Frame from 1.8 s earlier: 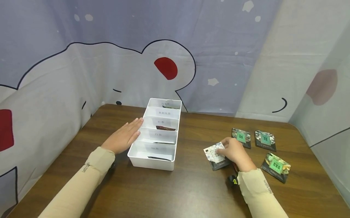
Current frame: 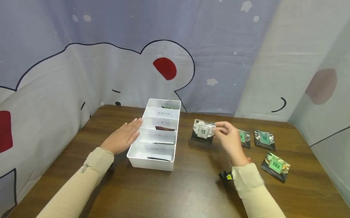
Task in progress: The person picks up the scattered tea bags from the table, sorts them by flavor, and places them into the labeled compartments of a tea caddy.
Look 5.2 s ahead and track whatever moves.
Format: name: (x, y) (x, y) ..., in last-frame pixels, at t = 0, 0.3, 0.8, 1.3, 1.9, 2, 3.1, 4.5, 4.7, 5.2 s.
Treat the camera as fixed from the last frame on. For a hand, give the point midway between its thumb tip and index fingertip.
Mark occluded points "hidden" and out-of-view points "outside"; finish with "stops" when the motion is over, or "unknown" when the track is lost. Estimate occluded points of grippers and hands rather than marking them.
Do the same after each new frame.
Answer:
white and black tea bag: (203, 131) (198, 128) (183, 127) (168, 126) (165, 137) (164, 139) (163, 142) stops
right hand: (210, 127) (207, 124) (192, 122) (179, 123) (173, 134) (173, 136) (181, 137) (237, 126) (240, 129) (242, 135)

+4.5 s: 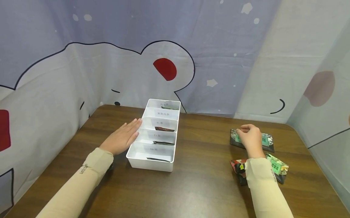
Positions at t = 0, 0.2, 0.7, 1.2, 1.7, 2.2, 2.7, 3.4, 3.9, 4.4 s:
dark tea bag with green label: (237, 139) (237, 139) (238, 139) (238, 138) (238, 137) (236, 137) (234, 137) (229, 136) (225, 134) (216, 131)
right hand: (236, 127) (239, 130) (241, 136) (241, 138) (242, 140) (240, 137) (237, 139) (231, 134) (228, 130) (222, 127)

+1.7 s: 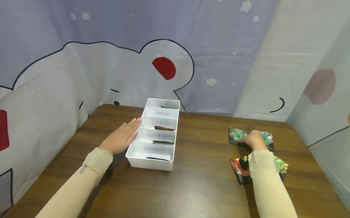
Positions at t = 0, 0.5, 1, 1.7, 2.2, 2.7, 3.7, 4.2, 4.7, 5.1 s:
dark tea bag with green label: (238, 136) (235, 136) (234, 136) (228, 135) (224, 133) (215, 130) (198, 127) (184, 130) (164, 141) (161, 149)
right hand: (241, 139) (239, 136) (237, 138) (231, 133) (228, 129) (221, 126) (206, 125) (193, 130) (173, 141) (169, 149)

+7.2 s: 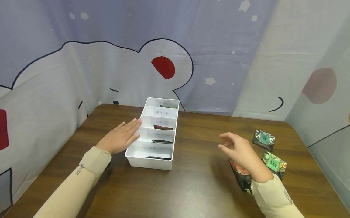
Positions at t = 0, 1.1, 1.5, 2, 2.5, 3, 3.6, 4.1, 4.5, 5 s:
red and black tea bag: (239, 169) (241, 168) (240, 167) (239, 165) (235, 162) (231, 155) (219, 145) (210, 137) (202, 129) (190, 121)
right hand: (216, 141) (241, 165) (239, 166) (238, 159) (238, 151) (234, 147) (224, 141) (216, 134) (209, 127) (197, 119)

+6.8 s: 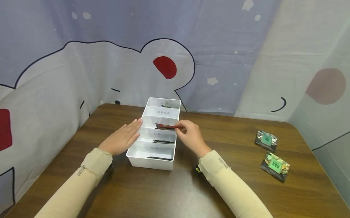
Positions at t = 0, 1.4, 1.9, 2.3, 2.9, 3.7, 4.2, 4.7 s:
dark floral tea bag with teal label: (266, 140) (266, 140) (266, 140) (266, 140) (266, 140) (265, 140) (263, 140) (259, 138)
right hand: (174, 128) (201, 126) (229, 124) (246, 126) (263, 133) (266, 138) (266, 139) (263, 136)

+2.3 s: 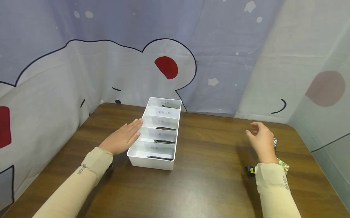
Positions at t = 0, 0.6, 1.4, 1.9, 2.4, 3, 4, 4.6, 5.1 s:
dark floral tea bag with teal label: (275, 142) (275, 142) (266, 141) (264, 141) (261, 139) (249, 134) (232, 123) (218, 114) (202, 107)
right hand: (246, 127) (263, 134) (266, 139) (266, 140) (263, 137) (253, 132) (237, 124) (222, 114) (207, 107)

